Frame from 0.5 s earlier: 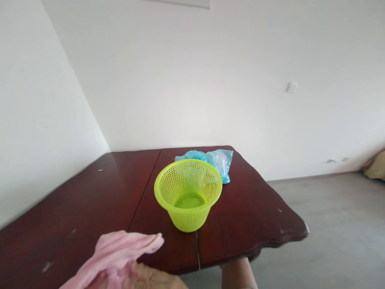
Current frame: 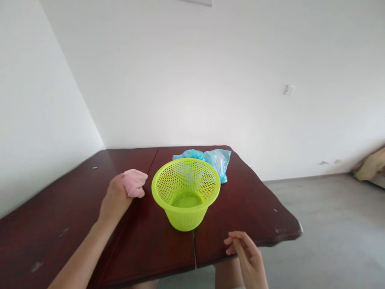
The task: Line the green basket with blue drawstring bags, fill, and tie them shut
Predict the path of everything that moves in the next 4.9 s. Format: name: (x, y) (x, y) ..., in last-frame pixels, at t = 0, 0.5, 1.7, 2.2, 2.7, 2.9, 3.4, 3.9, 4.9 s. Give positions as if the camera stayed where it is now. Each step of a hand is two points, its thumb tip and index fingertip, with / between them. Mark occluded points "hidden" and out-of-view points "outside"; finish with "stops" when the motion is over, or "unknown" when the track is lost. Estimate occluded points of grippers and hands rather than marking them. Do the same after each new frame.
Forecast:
blue drawstring bag: (219, 162) (219, 161) (246, 215) (235, 226) (246, 225) (244, 230) (243, 237) (245, 246) (240, 253)
right hand: (235, 239)/(230, 236) (213, 179)/(222, 169) (247, 240)/(243, 226) (241, 221)/(235, 214) (226, 237)/(236, 214) (233, 232)/(234, 223) (220, 259)/(222, 249) (233, 255)/(232, 258) (251, 230)/(246, 225)

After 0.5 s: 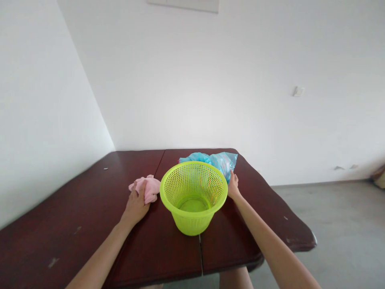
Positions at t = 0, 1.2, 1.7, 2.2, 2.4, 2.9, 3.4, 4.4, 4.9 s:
blue drawstring bag: (226, 164) (255, 221) (243, 232) (255, 232) (253, 237) (253, 244) (256, 254) (250, 262) (242, 280)
left hand: (149, 198)/(146, 180) (143, 225)/(120, 207) (205, 267)/(213, 256) outside/(239, 265) (234, 266)/(233, 261) (233, 278)/(229, 250) (224, 278)/(220, 270) (212, 284)/(198, 288) (183, 246)/(176, 254)
right hand: (219, 183)/(228, 172) (256, 248)/(251, 232) (250, 228)/(243, 220) (234, 243)/(244, 220) (242, 239)/(242, 230) (228, 266)/(230, 256) (242, 263)/(241, 266) (260, 238)/(254, 231) (270, 242)/(267, 240)

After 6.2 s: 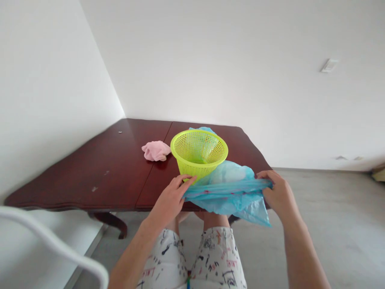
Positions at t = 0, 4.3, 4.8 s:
blue drawstring bag: (230, 191) (252, 178) (252, 176)
white and orange plastic bag: hidden (115, 159) (158, 106)
left hand: (179, 194)/(197, 178) (121, 147)/(121, 141) (153, 116)/(157, 107)
right hand: (265, 190)/(258, 180) (280, 151)/(277, 156) unknown

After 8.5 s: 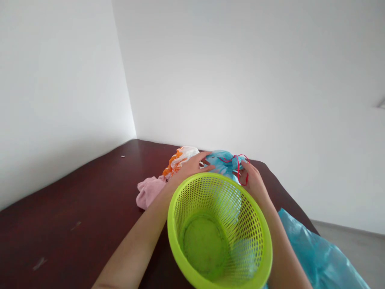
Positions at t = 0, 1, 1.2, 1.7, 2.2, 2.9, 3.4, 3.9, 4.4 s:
blue drawstring bag: (224, 164) (219, 163) (220, 163) (220, 168) (218, 167) (220, 166) (226, 169) (237, 171) (227, 171)
left hand: (214, 164)/(212, 157) (219, 173)/(221, 161) (218, 167)/(215, 163) (214, 170)/(223, 166) (209, 151)/(206, 152) (220, 163)/(213, 168) (212, 155)/(202, 169) (194, 148)/(189, 148) (197, 142)/(186, 128)
right hand: (240, 159)/(237, 164) (222, 175)/(224, 155) (223, 169)/(231, 155) (224, 169)/(225, 171) (236, 165)/(239, 173) (225, 167)/(228, 162) (260, 156)/(256, 170) (292, 156)/(287, 167) (262, 154)/(260, 161)

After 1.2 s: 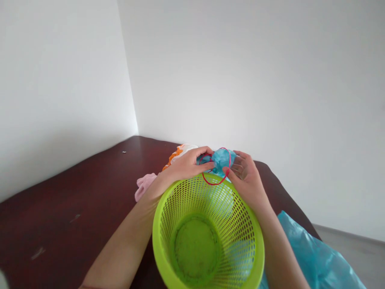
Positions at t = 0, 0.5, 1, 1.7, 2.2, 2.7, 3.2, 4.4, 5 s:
blue drawstring bag: (220, 161) (220, 166) (217, 165) (220, 164) (226, 167) (237, 170) (227, 169) (228, 168) (226, 165)
left hand: (217, 165)/(215, 161) (213, 167)/(223, 165) (208, 148)/(206, 150) (219, 161)/(212, 166) (211, 152)/(201, 167) (193, 145)/(188, 146) (196, 139)/(186, 125) (205, 158)/(207, 156) (190, 150)/(187, 140)
right hand: (222, 167)/(231, 154) (223, 167)/(225, 169) (236, 164)/(239, 172) (224, 165)/(227, 160) (262, 155)/(257, 169) (296, 155)/(290, 167) (264, 153)/(262, 161) (252, 158)/(258, 157) (265, 156)/(267, 160)

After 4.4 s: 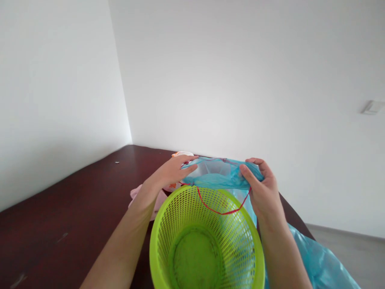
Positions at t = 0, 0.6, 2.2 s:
left hand: (198, 166)/(200, 164) (184, 158)/(181, 148) (204, 172)/(205, 164)
right hand: (241, 164)/(247, 163) (252, 162)/(255, 166) (245, 165)/(243, 166)

